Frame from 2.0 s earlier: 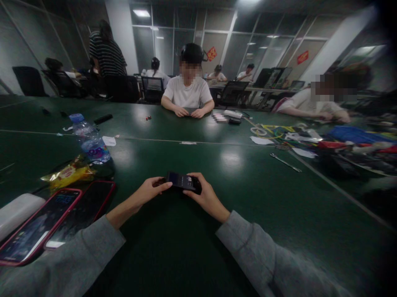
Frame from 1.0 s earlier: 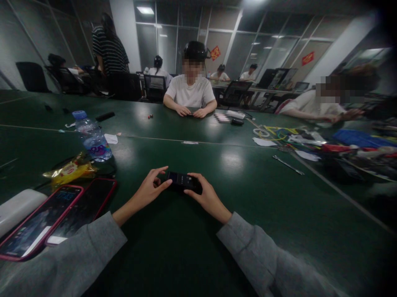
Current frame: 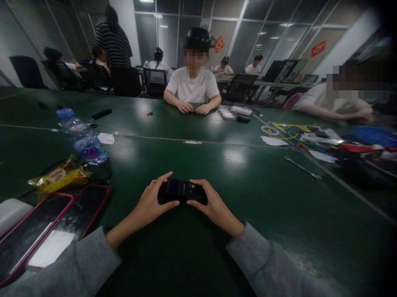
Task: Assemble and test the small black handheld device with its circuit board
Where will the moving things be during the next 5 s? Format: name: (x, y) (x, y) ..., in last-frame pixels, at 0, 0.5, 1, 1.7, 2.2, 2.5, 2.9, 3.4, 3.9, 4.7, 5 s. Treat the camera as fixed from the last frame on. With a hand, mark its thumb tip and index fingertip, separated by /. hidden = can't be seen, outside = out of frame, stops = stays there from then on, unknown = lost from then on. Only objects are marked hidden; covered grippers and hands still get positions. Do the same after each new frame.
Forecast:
black plastic device casing: (184, 190) (181, 196) (181, 196) (179, 193) (182, 189) (181, 191) (180, 192) (184, 194) (186, 193) (201, 178) (201, 178)
left hand: (178, 203)/(171, 173) (179, 206)/(175, 186) (177, 206)/(174, 187) (176, 202)/(173, 185) (167, 185)/(174, 182) (168, 187)/(177, 186) (168, 186)/(173, 184) (166, 181)/(177, 186) (167, 183)/(177, 186) (168, 189)/(177, 187) (167, 189)/(176, 187)
right hand: (189, 202)/(191, 182) (189, 206)/(188, 187) (191, 204)/(190, 184) (197, 193)/(194, 183) (200, 191)/(196, 182) (198, 191)/(194, 183) (198, 191)/(193, 185) (187, 206)/(187, 187) (189, 205)/(190, 186) (202, 184)/(207, 171) (201, 185)/(208, 169)

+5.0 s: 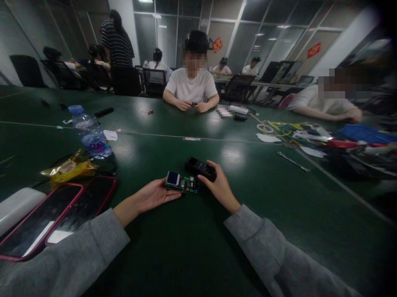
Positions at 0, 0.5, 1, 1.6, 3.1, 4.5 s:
black plastic device casing: (200, 169) (204, 164) (187, 177) (184, 181) (186, 175) (185, 175)
right hand: (200, 176)/(207, 161) (205, 170)/(212, 160) (192, 187)/(193, 169) (188, 194)/(190, 171) (201, 177)/(199, 170) (209, 168)/(203, 167)

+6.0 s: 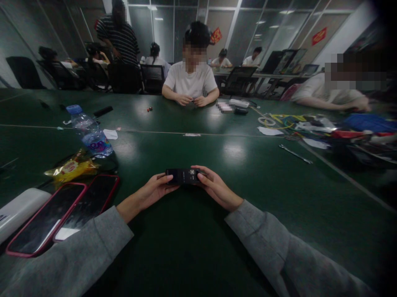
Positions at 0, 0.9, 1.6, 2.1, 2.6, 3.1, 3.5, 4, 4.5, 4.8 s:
black plastic device casing: (183, 177) (187, 177) (185, 181) (185, 182) (186, 176) (187, 181) (185, 177) (186, 175) (189, 173) (192, 169)
left hand: (173, 177)/(177, 172) (178, 191)/(180, 167) (173, 190)/(178, 176) (178, 189)/(180, 176) (175, 179)/(171, 163) (173, 174)/(180, 172) (174, 173)/(180, 173) (170, 168)/(179, 171) (168, 168)/(179, 171) (171, 172)/(180, 171)
right hand: (199, 175)/(193, 167) (199, 185)/(196, 168) (199, 188)/(192, 175) (198, 188)/(191, 174) (197, 184)/(193, 170) (198, 177)/(191, 173) (197, 173)/(191, 172) (190, 185)/(189, 166) (192, 182)/(192, 166) (197, 179)/(199, 162)

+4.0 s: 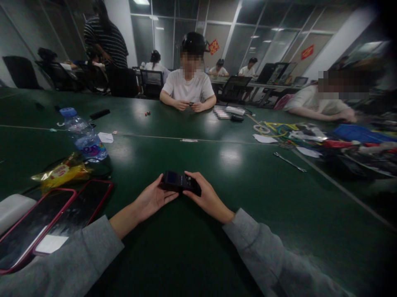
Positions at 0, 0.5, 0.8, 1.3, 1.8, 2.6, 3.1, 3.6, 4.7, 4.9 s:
black plastic device casing: (181, 181) (184, 180) (187, 176) (204, 164) (201, 169) (187, 177) (183, 184) (181, 183) (185, 184) (185, 182)
right hand: (186, 192)/(184, 173) (188, 190)/(188, 173) (192, 187)/(195, 169) (206, 172)/(211, 161) (203, 175)/(206, 163) (191, 190)/(194, 170) (187, 196)/(187, 176) (188, 194)/(187, 174) stops

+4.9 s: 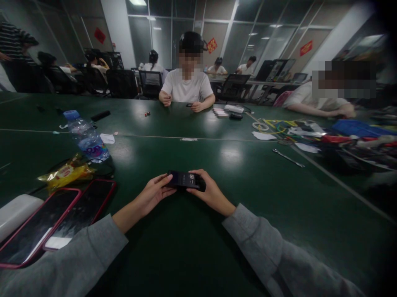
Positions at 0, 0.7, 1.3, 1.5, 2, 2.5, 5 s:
left hand: (172, 178)/(173, 174) (169, 177)/(171, 169) stops
right hand: (190, 190)/(190, 174) (190, 188)/(190, 172) (190, 189)/(190, 173) (190, 189)/(190, 170) (197, 177)/(194, 169) (198, 176)/(193, 172) (214, 203)/(204, 190)

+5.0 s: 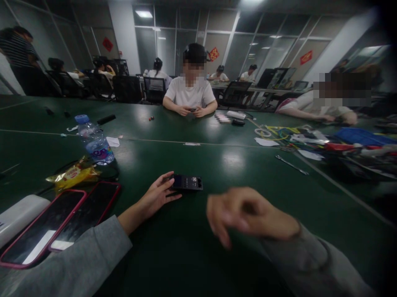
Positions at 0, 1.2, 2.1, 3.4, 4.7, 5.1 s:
left hand: (174, 180)/(173, 171) (180, 195)/(176, 171) (181, 195)/(178, 177) (178, 189)/(174, 172) (175, 183)/(174, 173) (174, 180)/(174, 176)
right hand: (219, 208)/(209, 194) (194, 193)/(192, 175) (192, 196)/(191, 179) (202, 185)/(199, 173) stops

